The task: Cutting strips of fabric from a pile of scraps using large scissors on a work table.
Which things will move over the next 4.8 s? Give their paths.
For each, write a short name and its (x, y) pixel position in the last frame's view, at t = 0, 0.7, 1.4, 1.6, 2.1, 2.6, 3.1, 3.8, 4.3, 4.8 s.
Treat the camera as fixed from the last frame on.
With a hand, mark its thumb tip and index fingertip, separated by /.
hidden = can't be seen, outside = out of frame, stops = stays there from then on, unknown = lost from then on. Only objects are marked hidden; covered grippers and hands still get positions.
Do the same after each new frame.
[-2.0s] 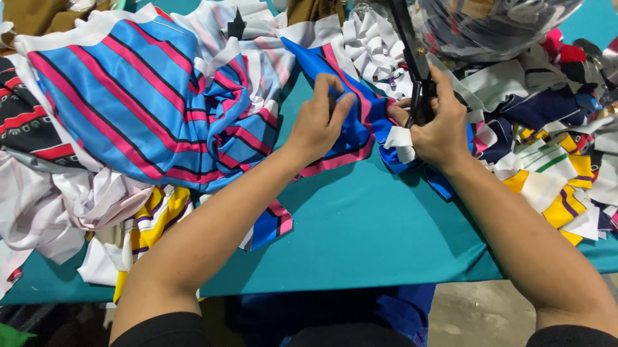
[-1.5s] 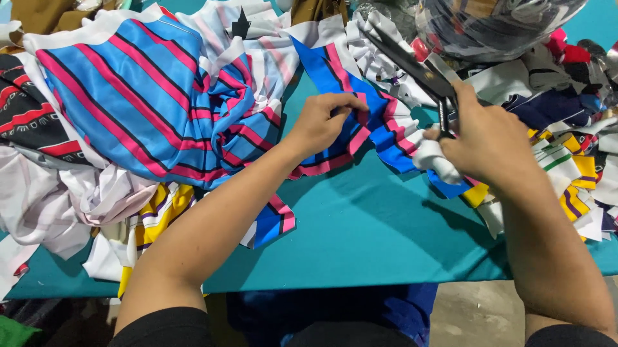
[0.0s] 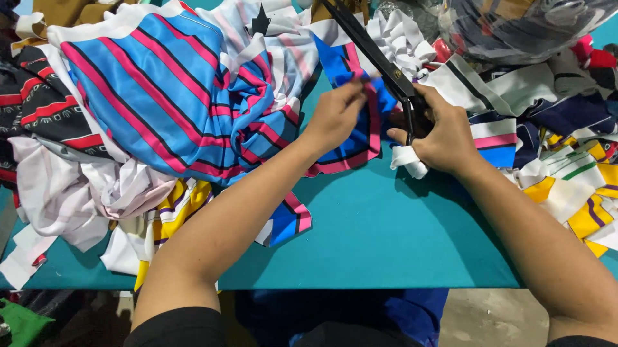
large black scissors: (396, 77) (429, 62) (421, 104) (432, 129) (415, 159) (396, 138) (382, 132) (377, 125) stops
blue and pink striped fabric strip: (369, 104) (370, 103) (365, 98) (363, 96) (366, 99) (365, 99) (364, 100) (355, 99) stops
left hand: (362, 97)/(372, 91) (372, 101)/(386, 95) (354, 80)/(354, 58) (356, 82)/(351, 53) (358, 84)/(353, 55) (361, 93)/(355, 50) (361, 96)/(350, 46) (350, 76)/(339, 42) (356, 88)/(344, 43) (358, 88)/(343, 42)
right hand: (385, 133)/(401, 89) (406, 115)/(435, 67) (470, 143)/(415, 112) (504, 166)/(442, 140) (470, 189)/(404, 181) (432, 178)/(391, 162) (401, 175)/(374, 160) (384, 166)/(364, 152) (385, 168)/(372, 157) (387, 172)/(371, 158)

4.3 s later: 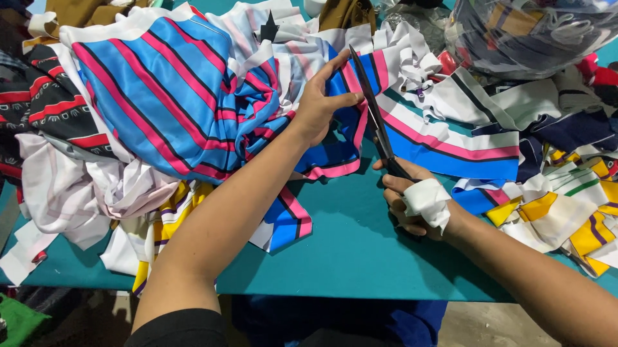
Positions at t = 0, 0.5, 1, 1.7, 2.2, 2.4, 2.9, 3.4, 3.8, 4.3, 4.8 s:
large black scissors: (380, 134) (380, 135) (380, 139) (468, 130) (417, 77) (425, 76) (477, 61) (423, 77) (475, 68) (459, 71) (468, 68)
blue and pink striped fabric strip: (361, 108) (362, 108) (360, 110) (352, 107) (357, 104) (362, 102) (379, 110) (381, 111) (394, 114) (383, 122) (376, 131)
left hand: (361, 96)/(349, 52) (362, 96)/(349, 51) (362, 101)/(349, 51) (323, 58)/(342, 50) (352, 98)/(349, 49) (355, 98)/(352, 54) (360, 117)/(380, 74) (359, 97)/(371, 88) (393, 151)/(387, 127) (397, 159)/(379, 162) (351, 73)/(344, 70)
right hand: (387, 177)/(375, 166) (388, 181)/(373, 167) (379, 186)/(370, 171) (458, 196)/(492, 139) (396, 132)/(417, 77) (404, 132)/(433, 79) (451, 115)/(493, 66) (408, 127)/(434, 73) (432, 116)/(478, 65) (424, 123)/(465, 71) (427, 118)/(475, 69)

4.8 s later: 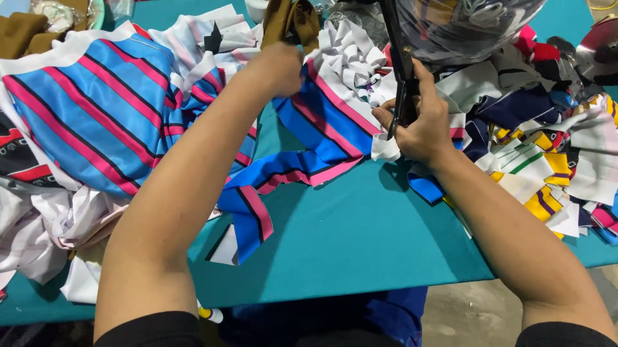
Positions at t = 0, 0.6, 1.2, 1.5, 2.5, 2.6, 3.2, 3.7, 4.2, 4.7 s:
large black scissors: (402, 60) (404, 64) (400, 55) (398, 57) (396, 59) (395, 58) (377, 70) (379, 103) (370, 123) (340, 120)
blue and pink striped fabric strip: (330, 129) (343, 112) (347, 106) (349, 106) (352, 111) (348, 104) (332, 96) (309, 81) (298, 85) (306, 83)
left hand: (301, 75)/(295, 72) (324, 105)/(312, 104) (356, 123)/(362, 68) (339, 92)/(332, 46) (350, 106)/(367, 98) (334, 91)/(349, 77) (303, 80)/(325, 69) (276, 57)/(276, 34) (292, 64)/(277, 30) (300, 69)/(285, 32)
right hand: (373, 112)/(408, 60) (373, 115)/(407, 65) (375, 108)/(408, 56) (374, 110)/(410, 57) (372, 111)/(409, 59) (371, 113)/(406, 58) (362, 128)/(387, 71) (409, 141)/(378, 103) (421, 138)/(374, 122) (365, 152)/(337, 135)

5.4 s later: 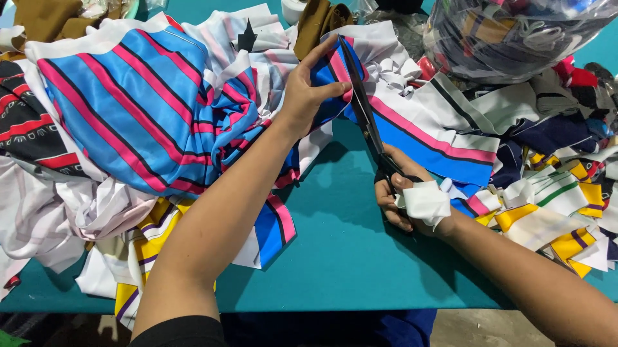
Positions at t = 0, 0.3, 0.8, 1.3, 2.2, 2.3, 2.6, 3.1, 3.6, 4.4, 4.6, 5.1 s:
left hand: (346, 85)/(335, 40) (352, 89)/(336, 41) (351, 88)/(335, 40) (352, 91)/(336, 40) (344, 78)/(335, 40) (347, 84)/(334, 39) (350, 89)/(336, 40) (339, 71)/(333, 38) (347, 86)/(331, 34) (340, 78)/(328, 35) (338, 77)/(324, 35) (348, 84)/(332, 37)
right hand: (399, 176)/(370, 143) (395, 174)/(370, 144) (383, 177)/(369, 144) (379, 178)/(368, 148) (375, 180)/(371, 145) (381, 179)/(372, 148) (384, 179)/(374, 149) (373, 180)/(373, 144) (384, 177)/(370, 147) (389, 179)/(370, 146) (390, 180)/(370, 144) (393, 176)/(373, 148)

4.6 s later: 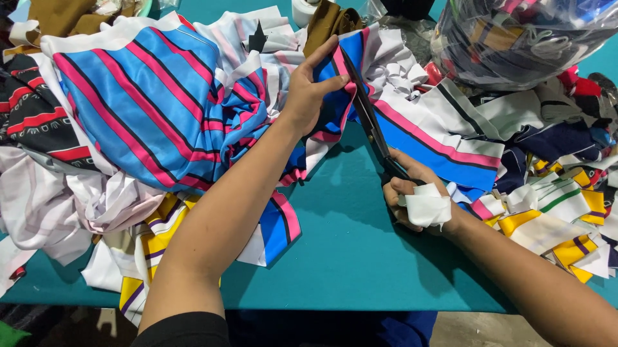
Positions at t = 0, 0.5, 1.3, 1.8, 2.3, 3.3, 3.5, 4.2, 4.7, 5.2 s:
left hand: (347, 79)/(334, 39) (358, 86)/(343, 41) (355, 81)/(344, 42) (351, 79)/(346, 45) (355, 84)/(343, 39) (358, 89)/(344, 42) (359, 89)/(344, 42) (358, 90)/(345, 42) (350, 75)/(344, 42) (358, 90)/(346, 39)
right hand: (396, 181)/(377, 146) (400, 178)/(380, 150) (383, 178)/(377, 146) (385, 177)/(378, 151) (391, 179)/(374, 150) (384, 180)/(377, 152) (381, 180)/(376, 149) (385, 180)/(375, 152) (380, 181)/(378, 150) (391, 178)/(375, 152)

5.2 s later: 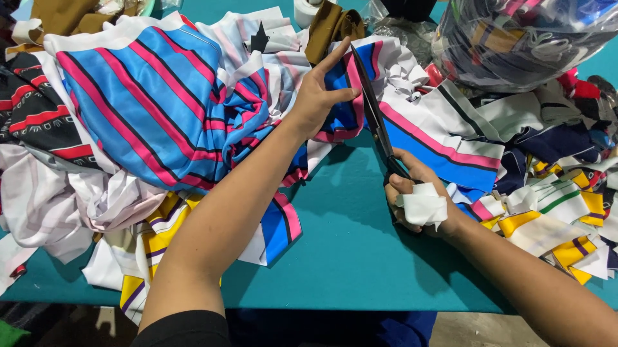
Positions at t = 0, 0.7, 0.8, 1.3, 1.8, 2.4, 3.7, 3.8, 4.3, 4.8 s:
left hand: (359, 91)/(348, 40) (358, 86)/(344, 41) (359, 85)/(343, 41) (360, 87)/(343, 42) (353, 79)/(346, 41) (357, 83)/(348, 43) stops

